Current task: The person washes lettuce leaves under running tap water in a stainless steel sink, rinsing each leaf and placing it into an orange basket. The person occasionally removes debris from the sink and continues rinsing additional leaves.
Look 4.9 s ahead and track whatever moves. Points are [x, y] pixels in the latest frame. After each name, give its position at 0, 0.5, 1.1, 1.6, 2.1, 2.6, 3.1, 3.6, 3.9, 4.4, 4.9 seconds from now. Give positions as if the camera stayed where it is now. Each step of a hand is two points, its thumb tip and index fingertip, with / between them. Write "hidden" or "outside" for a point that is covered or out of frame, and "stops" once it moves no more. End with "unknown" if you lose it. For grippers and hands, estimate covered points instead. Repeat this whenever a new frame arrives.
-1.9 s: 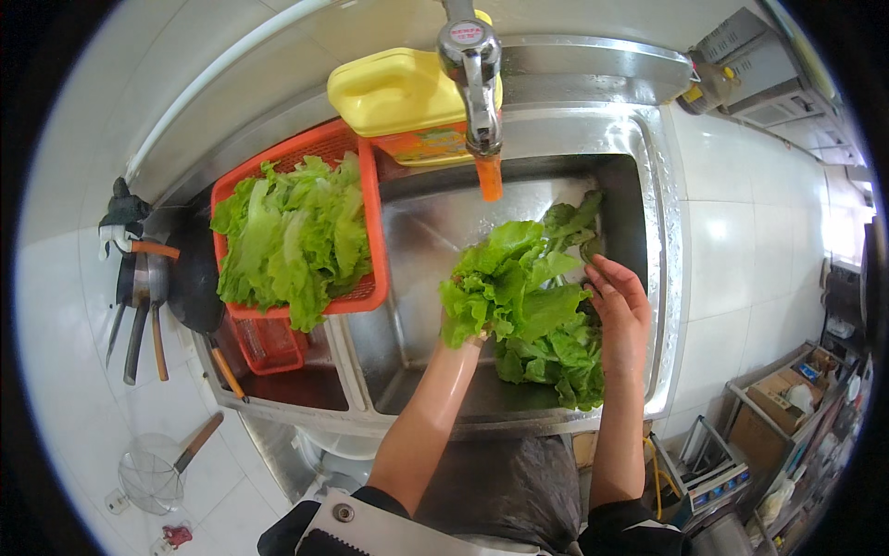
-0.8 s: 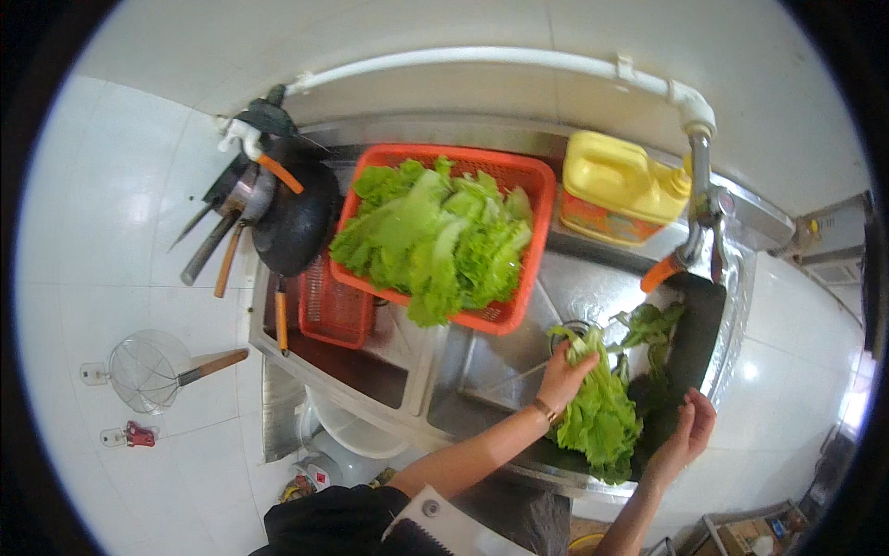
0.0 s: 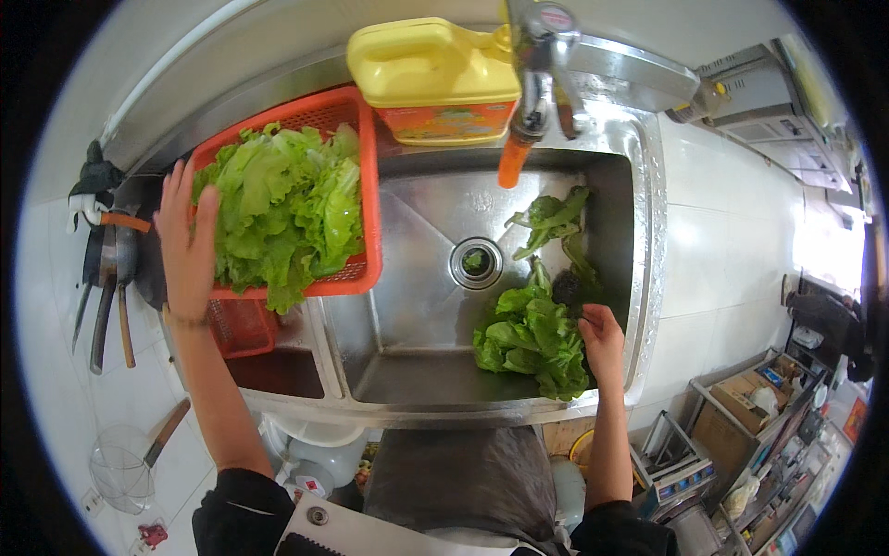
leafy lettuce stalk: [535, 338] [535, 338] [519, 304] [509, 229] [463, 219] [469, 216] [459, 254] [470, 247] [477, 254] [479, 257] [490, 245]
chrome faucet lever: [567, 104] [567, 104] [567, 104] [567, 104] [632, 123] [638, 91] stops
left hand: [210, 193]/[191, 163] [530, 330]/[545, 302] [485, 354]/[496, 346] [468, 269]/[464, 245] [496, 237]/[466, 208] [502, 228]/[471, 199] [475, 214]/[470, 220] [486, 225]/[482, 209] [496, 239]/[494, 212] [499, 245]/[495, 215] [501, 241]/[488, 212]
right hand: [583, 321]/[587, 309] [540, 274]/[547, 270] [540, 280]/[548, 263] [571, 240]/[583, 227] [553, 143]/[613, 85] [514, 203]/[516, 198] [489, 237]/[485, 214] [506, 220]/[496, 217] [508, 223]/[495, 214] [517, 226]/[506, 209] [530, 241]/[510, 213]

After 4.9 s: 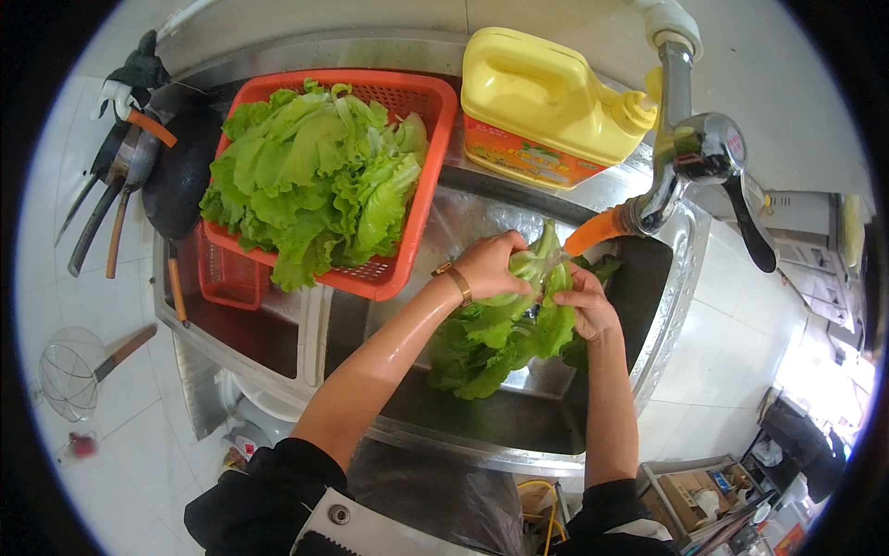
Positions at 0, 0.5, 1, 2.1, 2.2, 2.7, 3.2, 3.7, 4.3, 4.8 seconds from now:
leafy lettuce stalk: [528, 299] [505, 258] [504, 246] [492, 236] [493, 233] [508, 262] [519, 274] [517, 274] [502, 261] [506, 268]
left hand: [526, 288]/[522, 254] [511, 260]/[488, 249] [503, 230]/[472, 215] [466, 229]/[471, 221] [461, 231]/[471, 220] [503, 250]/[504, 238] [500, 247]/[505, 241] [512, 254]/[516, 240] [499, 252]/[502, 239] [541, 325]/[557, 281]
right hand: [555, 297]/[544, 263] [529, 261]/[526, 243] [529, 257]/[528, 237] [542, 291]/[539, 282] [538, 290]/[536, 280] [523, 275]/[530, 260] [557, 256]/[546, 254] [537, 272]/[535, 257] [523, 281]/[538, 259] [568, 269]/[563, 251]

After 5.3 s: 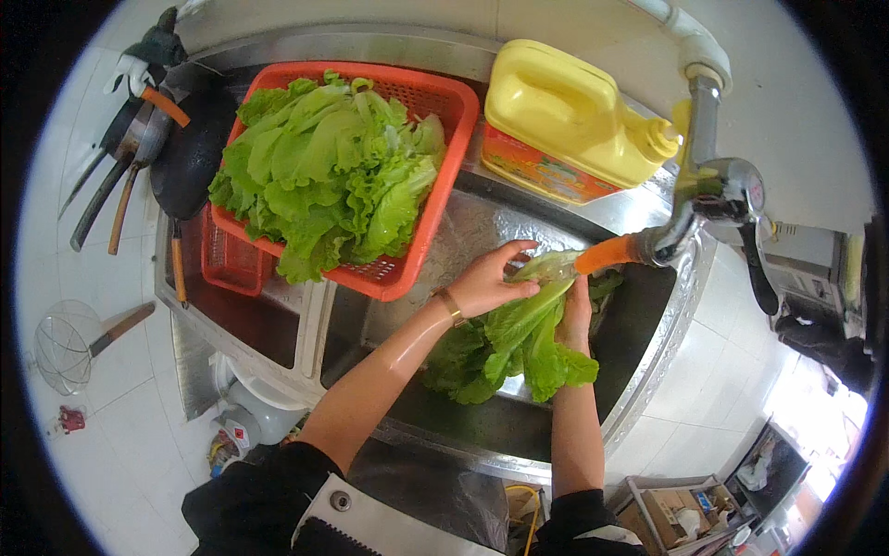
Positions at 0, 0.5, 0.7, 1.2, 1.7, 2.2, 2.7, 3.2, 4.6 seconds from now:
leafy lettuce stalk: [539, 322] [517, 321] [512, 316] [536, 303] [525, 280] [545, 260] [574, 262] [556, 267] [517, 319]
left hand: [536, 286]/[542, 251] [492, 288]/[498, 283] [484, 305]/[489, 299] [523, 386]/[524, 378] [494, 260]/[508, 251] [514, 281]/[497, 246] [531, 322]/[548, 308] [521, 323]/[531, 309] [530, 286]/[543, 247]
right hand: [588, 267]/[554, 256] [549, 280]/[544, 254] [556, 269]/[545, 252] [595, 260]/[576, 243] [578, 254]/[578, 232] [592, 277]/[604, 257] [581, 291]/[582, 274] [581, 284]/[586, 266] [547, 295]/[550, 267]

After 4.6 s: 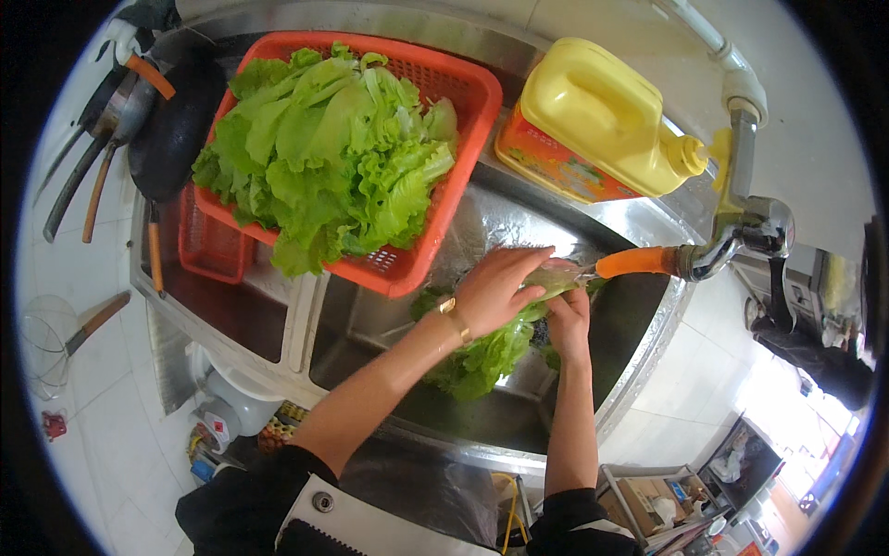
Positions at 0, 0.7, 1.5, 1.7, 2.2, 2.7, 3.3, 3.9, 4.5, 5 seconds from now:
leafy lettuce stalk: [517, 313] [519, 340] [522, 351] [518, 360] [513, 350] [513, 346] [518, 342] [542, 356] [521, 353] [520, 333]
left hand: [531, 280]/[548, 243] [548, 296]/[549, 295] [546, 299]/[538, 299] [540, 289]/[539, 306] [545, 334]/[540, 298] [536, 322]/[538, 308] [543, 300]/[540, 280] [548, 312]/[539, 300] [543, 317]/[531, 309] [544, 274]/[542, 264]
right hand: [546, 290]/[550, 261] [550, 292]/[556, 269] [546, 285]/[547, 281] [557, 278]/[549, 281] [576, 283]/[569, 266] [557, 288]/[564, 281] [596, 312]/[589, 291] [586, 300]/[570, 286] [580, 292]/[572, 277] [586, 263]/[579, 243]

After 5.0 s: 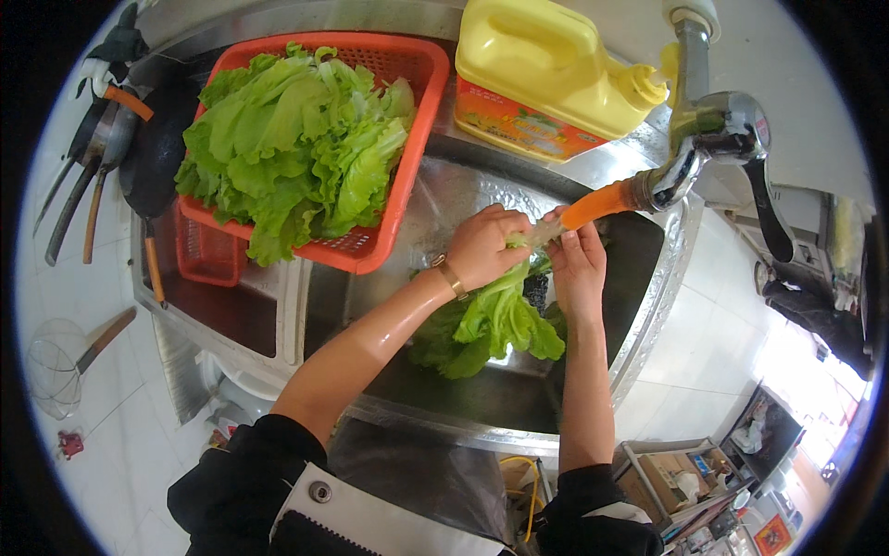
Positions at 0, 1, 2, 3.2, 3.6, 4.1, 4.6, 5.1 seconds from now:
leafy lettuce stalk: [507, 306] [497, 307] [494, 310] [496, 308] [496, 306] [488, 322] [483, 312] [476, 326]
lettuce stem stub: hidden hidden hidden [578, 255] [594, 255] [553, 252] [565, 258] [564, 256]
left hand: [526, 242]/[524, 233] [524, 256]/[522, 263] [526, 287]/[525, 273] [516, 275]/[517, 270] [531, 277]/[537, 271] [522, 307]/[518, 291] [521, 289]/[525, 292] [528, 297]/[539, 306]
right hand: [569, 227]/[560, 207] [566, 241]/[547, 235] [550, 253]/[567, 255] [579, 253]/[566, 251] [593, 252]/[582, 240] [541, 267]/[533, 272] [565, 268]/[549, 265] [564, 253]/[551, 260]

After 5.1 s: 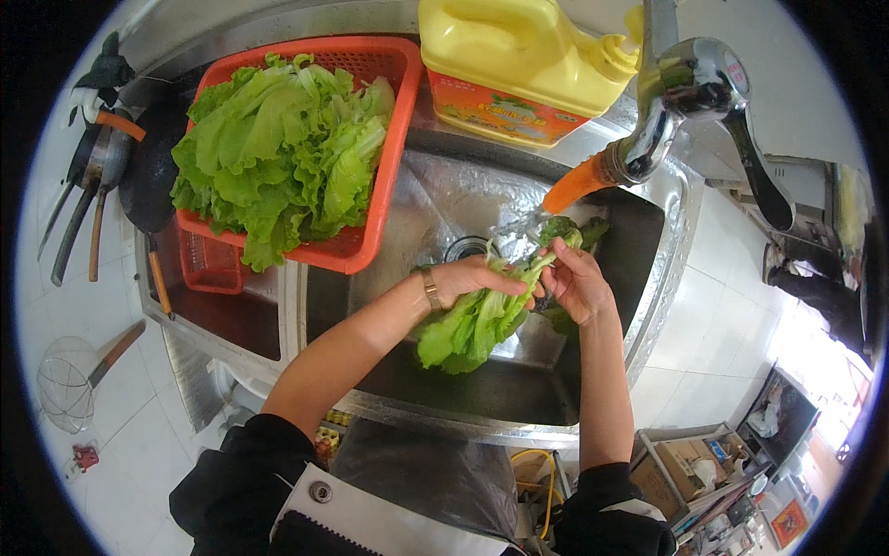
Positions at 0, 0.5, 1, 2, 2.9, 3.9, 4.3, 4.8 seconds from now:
leafy lettuce stalk: [475, 320] [459, 316] [472, 254] [503, 253] [467, 258] [247, 127] [238, 128] [238, 128]
dark green lettuce head: [452, 343] [452, 343] [452, 343] [452, 343] [472, 332] [501, 292] [475, 257] [484, 267]
lettuce stem stub: [561, 243] [585, 271] hidden hidden hidden hidden hidden hidden
left hand: [524, 287]/[537, 296] [481, 268]/[490, 271] [506, 222]/[505, 207] [502, 222]/[529, 179] [476, 211]/[462, 190] [274, 147]/[242, 75] [260, 160]/[232, 101] [510, 251]/[503, 206]
right hand: [561, 241]/[548, 248] [556, 283]/[569, 271] [524, 228]/[522, 213] [529, 242]/[545, 212] [508, 294]/[512, 314] [546, 292]/[586, 257] [540, 255]/[566, 213] [529, 236]/[535, 206]

